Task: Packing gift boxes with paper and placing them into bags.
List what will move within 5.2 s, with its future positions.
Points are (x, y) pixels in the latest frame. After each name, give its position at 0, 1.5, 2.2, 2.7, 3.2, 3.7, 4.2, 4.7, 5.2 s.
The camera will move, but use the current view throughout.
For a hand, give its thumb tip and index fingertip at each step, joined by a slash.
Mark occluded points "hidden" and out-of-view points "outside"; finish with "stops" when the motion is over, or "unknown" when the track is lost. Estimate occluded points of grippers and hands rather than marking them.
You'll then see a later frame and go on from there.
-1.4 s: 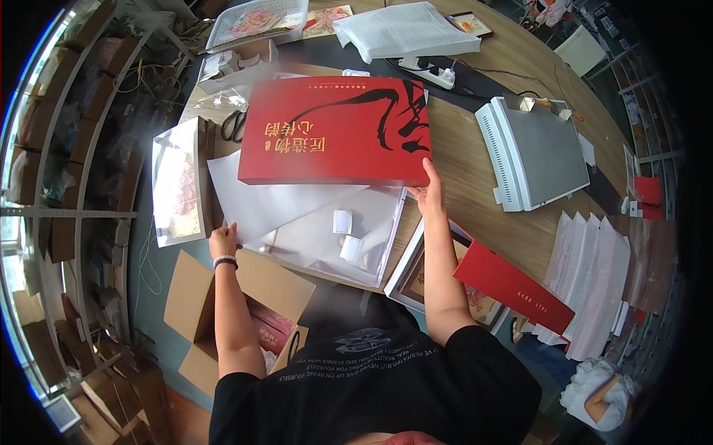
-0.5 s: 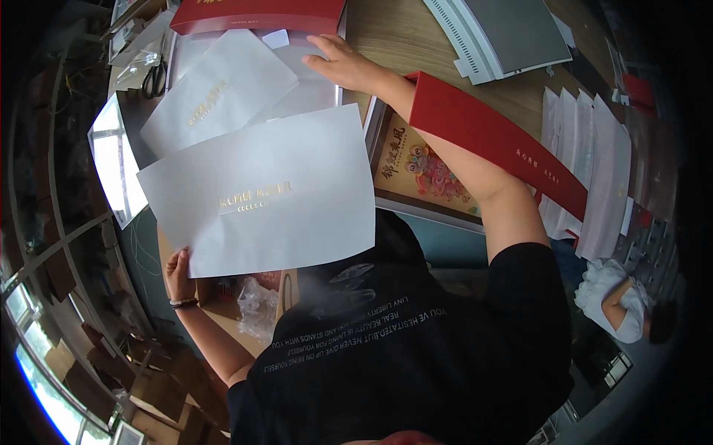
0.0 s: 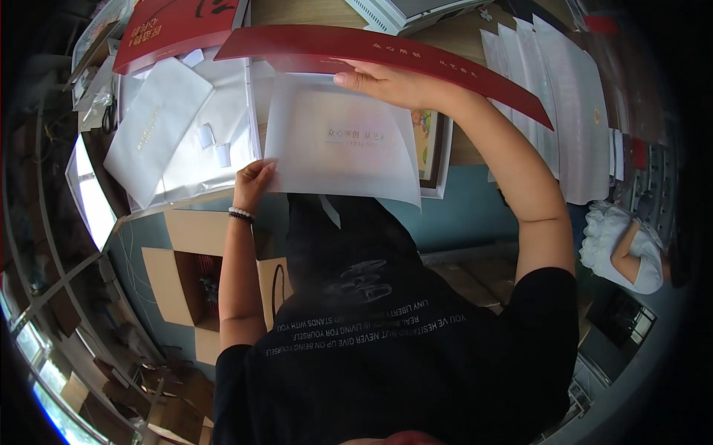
red gift box with calligraphy: (178, 28) (178, 28) (178, 28) (177, 17) (169, 51) (397, 113) (419, 129) (365, 122) (372, 123)
red gift box with calligraphy: (373, 106) (388, 125) (419, 114) (419, 114) (419, 114) (419, 114) hidden hidden hidden
left hand: (272, 165)/(276, 164) (315, 172)/(297, 156) (148, 132)/(144, 125) (134, 53)/(143, 55) (92, 66)/(108, 51) (468, 34)/(447, 26) (334, 123)/(329, 112) (277, 177)/(263, 159) (148, 199)/(146, 200)
right hand: (336, 83)/(332, 57) (466, 171)/(454, 170) (270, 38)/(274, 42) (235, 14)/(256, 7) outside (506, 167)/(495, 144) (504, 153)/(487, 151) (443, 199)/(456, 181) (459, 196)/(449, 192)

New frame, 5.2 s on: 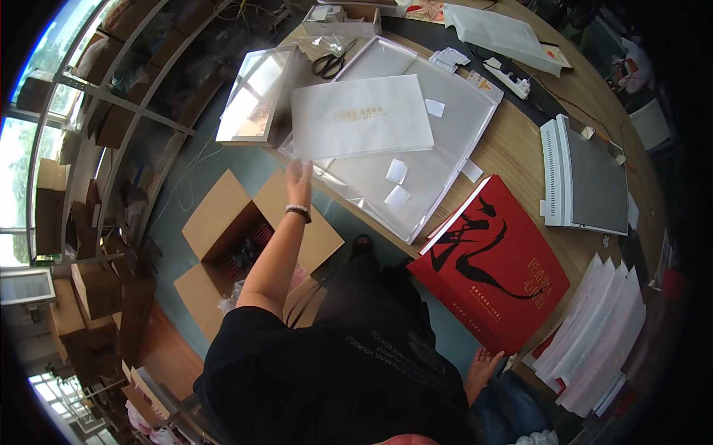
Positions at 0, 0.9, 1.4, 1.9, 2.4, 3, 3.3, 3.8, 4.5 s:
red gift box with calligraphy: (492, 265) (480, 259) (480, 259) (480, 259) (499, 260) (536, 307) (537, 253) (502, 239) (490, 233)
framed koi artwork: (255, 96) (243, 96) (321, 123) (454, 318) (544, 425) (523, 412) (519, 328) (491, 270) (480, 263)
left hand: (309, 163)/(300, 159) (228, 128)/(229, 134) (188, 119)/(226, 82) (560, 304)/(587, 235) (431, 240)/(421, 228) (524, 158)/(537, 151) (552, 135)/(549, 126) (465, 151)/(467, 161) (464, 145)/(463, 156)
right hand: (503, 354)/(497, 346) (318, 226)/(325, 211) (250, 96)/outside (477, 368)/(506, 335) outside outside (545, 392)/(542, 377) (538, 310)/(529, 303) (540, 297)/(538, 291)

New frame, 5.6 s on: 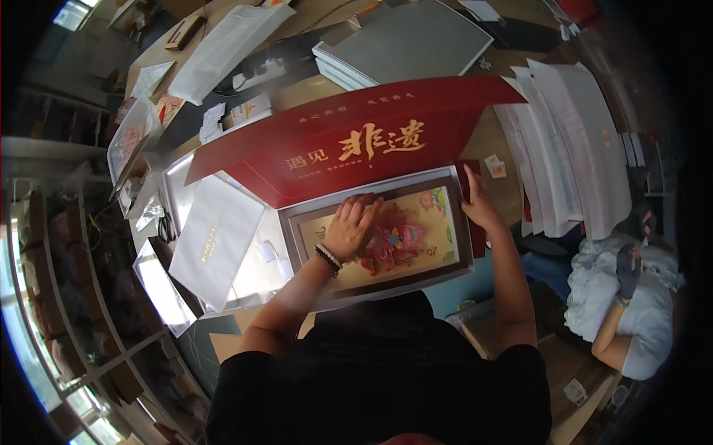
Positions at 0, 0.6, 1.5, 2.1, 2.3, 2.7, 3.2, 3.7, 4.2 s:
translucent paper sheet with gold lettering: (215, 239) (215, 239) (215, 239) (215, 239) (215, 239) (215, 239) (208, 250) (206, 245) (238, 306)
left hand: (371, 225)/(378, 198) (423, 212)/(437, 187) (421, 211)/(430, 180) (419, 215)/(427, 185) (355, 236)/(345, 207) (329, 257)/(300, 240) (241, 271)/(220, 255) (223, 272)/(220, 266) (290, 304)/(285, 292)
right hand: (461, 199)/(463, 171) (437, 185)/(438, 177) (418, 225)/(437, 197) (416, 240)/(432, 212) (415, 225)/(428, 195) (423, 219)/(431, 187) (433, 205)/(436, 178) (440, 207)/(438, 181) (460, 206)/(462, 186)

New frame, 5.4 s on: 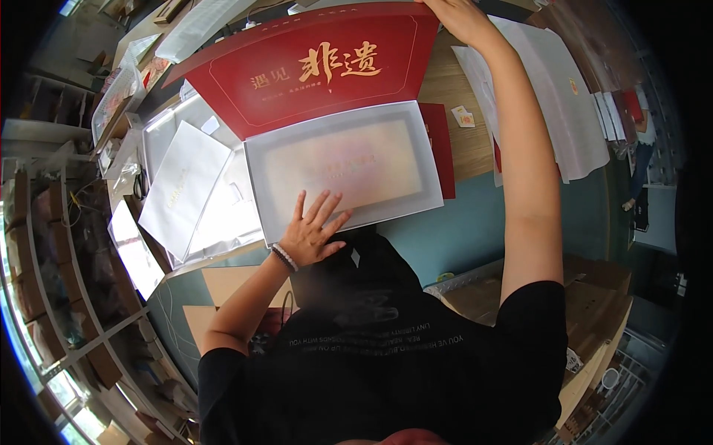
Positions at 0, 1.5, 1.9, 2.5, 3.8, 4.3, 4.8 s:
red gift box with calligraphy: (334, 139) (370, 150) (339, 139) stops
clear plastic wrapper: hidden hidden (258, 344) (276, 295) (291, 303) (271, 345) (262, 354)
red gift box with calligraphy: (282, 319) (282, 319) (282, 319) (282, 319) (285, 312) (269, 353) (277, 329)
left hand: (340, 246)/(348, 210) (316, 190)/(292, 173) (282, 324)/(273, 325) (300, 328)/(297, 328) (305, 327)/(300, 326) (296, 341)/(305, 343) (309, 335)/(308, 324)
right hand: outside (461, 158)/(470, 142) (255, 279)/(245, 272) (292, 286)/(294, 277) (310, 286)/(313, 284) (282, 325)/(284, 324) (289, 372)/(292, 366)

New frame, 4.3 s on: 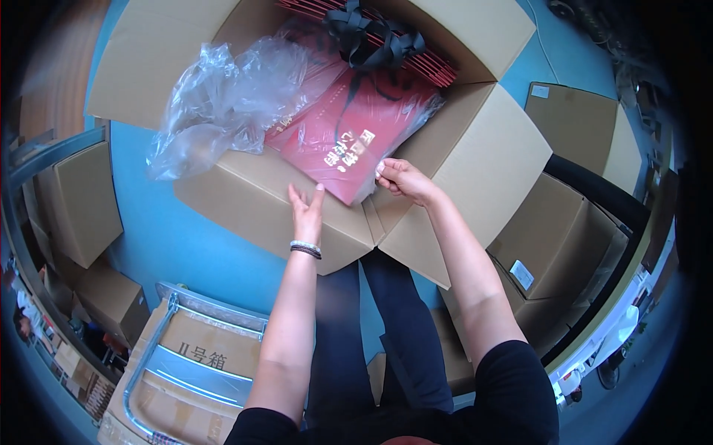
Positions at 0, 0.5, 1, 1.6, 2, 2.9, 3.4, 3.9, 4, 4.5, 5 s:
clear plastic wrapper: (362, 139) (402, 177) (441, 235) (222, 94) stops
red gift box with calligraphy: (351, 133) (357, 111) (480, 389) stops
stack of red gift bags: (370, 39) (370, 39) (370, 39) (367, 25) outside (588, 371) outside stops
red gift bag with black handles: hidden hidden hidden hidden hidden (588, 366) (575, 438) (587, 407) (547, 429) outside (472, 433)
left hand: (328, 186)/(301, 179) (296, 157)/(318, 163) (375, 207)/(383, 197) (232, 182)/(203, 148) (367, 258)/(326, 200) (623, 335)/(629, 315) (590, 425)/(598, 410) (604, 410)/(604, 401) (563, 429)/(567, 417) outside/(488, 439) (463, 441)/(471, 426)
right hand: (379, 173)/(379, 181) (358, 345)/(364, 343) (437, 179)/(428, 162) (431, 72)/(437, 68) (614, 165)/(615, 166) (543, 398)/(536, 393) outside outside outside/(493, 443) outside outside

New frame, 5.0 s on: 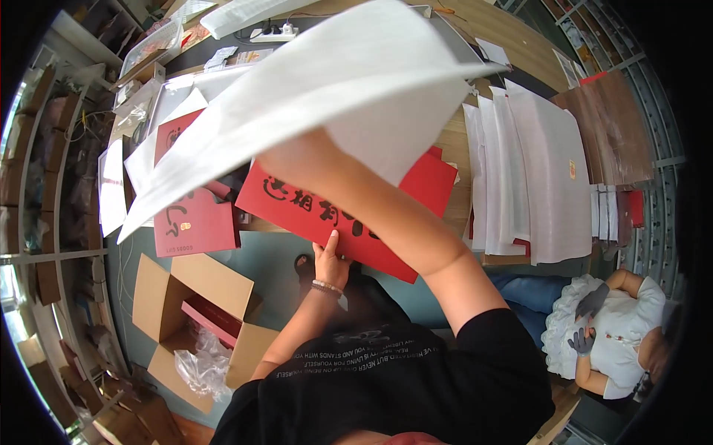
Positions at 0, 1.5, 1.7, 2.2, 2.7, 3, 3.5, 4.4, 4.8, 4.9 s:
red gift bag with black handles: (345, 211) (383, 185) (395, 173) (433, 208) (480, 294) (454, 306) (377, 306) (333, 254) (333, 245) (333, 242)
white foam sleeve with sticker: (312, 100) (198, 156) (198, 156) (197, 157) (319, 138) (323, 156) (324, 157) (335, 133) (318, 115) (322, 112)
left hand: (338, 236)/(325, 226) (330, 191)/(321, 175) (316, 113)/(332, 118) (272, 126)/(268, 124) (342, 220)/(342, 202) (336, 206)/(333, 199) (328, 201)/(326, 192) (275, 154)/(277, 150) (311, 153)/(314, 138) (322, 143)/(326, 133)
right hand: (268, 154)/(269, 148) (452, 186)/(434, 178) (470, 208)/(452, 191) (481, 285)/(477, 260) (506, 366)/(506, 348) (485, 371)/(485, 354) (428, 337)/(426, 313) (384, 278)/(387, 249) (382, 254)/(377, 234) (376, 252)/(375, 232)

